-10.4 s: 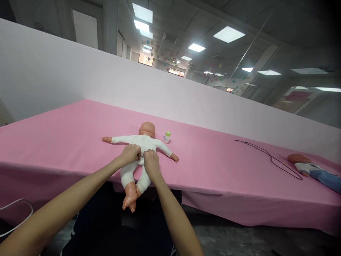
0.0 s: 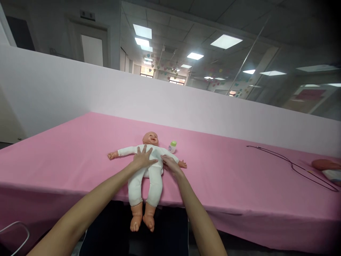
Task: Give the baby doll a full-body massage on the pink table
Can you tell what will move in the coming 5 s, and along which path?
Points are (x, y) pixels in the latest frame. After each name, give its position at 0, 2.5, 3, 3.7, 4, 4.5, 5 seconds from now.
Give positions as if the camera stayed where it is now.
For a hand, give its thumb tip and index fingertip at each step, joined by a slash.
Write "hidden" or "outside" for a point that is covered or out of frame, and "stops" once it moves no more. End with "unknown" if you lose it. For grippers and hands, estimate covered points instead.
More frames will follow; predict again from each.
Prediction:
baby doll in white outfit: (147, 168) (150, 162) (150, 165) (150, 165) (150, 165) (150, 165) (151, 162)
left hand: (158, 161)/(151, 148) (151, 128)/(151, 133) (151, 130)/(150, 138) (151, 132)/(148, 139) (151, 132)/(147, 139) (149, 132)/(148, 139) (153, 137)/(150, 137)
right hand: (161, 155)/(160, 157) (158, 127)/(157, 128) (155, 132)/(155, 132) (156, 132)/(153, 133) (156, 132)/(154, 132) (157, 131)/(155, 132) (155, 141)/(154, 132)

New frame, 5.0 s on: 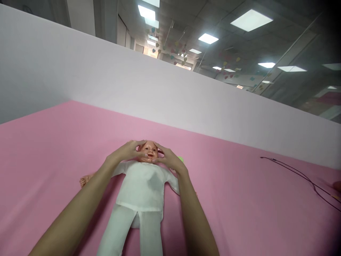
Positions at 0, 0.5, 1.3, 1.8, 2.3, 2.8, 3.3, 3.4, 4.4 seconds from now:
left hand: (148, 154)/(145, 152) (147, 154)/(146, 151) (145, 151)/(148, 148) (116, 176)/(117, 162) unknown
right hand: (151, 160)/(152, 142) (152, 158)/(153, 143) (153, 152)/(153, 144) (171, 183)/(170, 182) (189, 190)/(192, 198) (168, 184)/(168, 175) (176, 177)/(178, 172) (178, 176)/(180, 174) (170, 184)/(172, 177)

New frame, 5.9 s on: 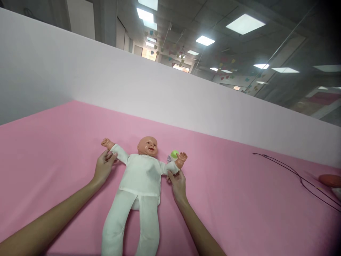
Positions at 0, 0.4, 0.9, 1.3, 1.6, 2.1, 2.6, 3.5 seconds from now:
left hand: (119, 153)/(118, 153) (128, 168)/(135, 166) (123, 158)/(124, 154) (124, 161)/(127, 157) (119, 155)/(119, 154) (126, 166)/(133, 164) (116, 151)/(110, 146) (108, 150)/(107, 147)
right hand: (168, 170)/(169, 169) (163, 182)/(156, 177) (166, 172)/(167, 169) (164, 175)/(164, 170) (170, 168)/(171, 168) (162, 180)/(158, 174) (178, 166)/(179, 166) (186, 166)/(188, 165)

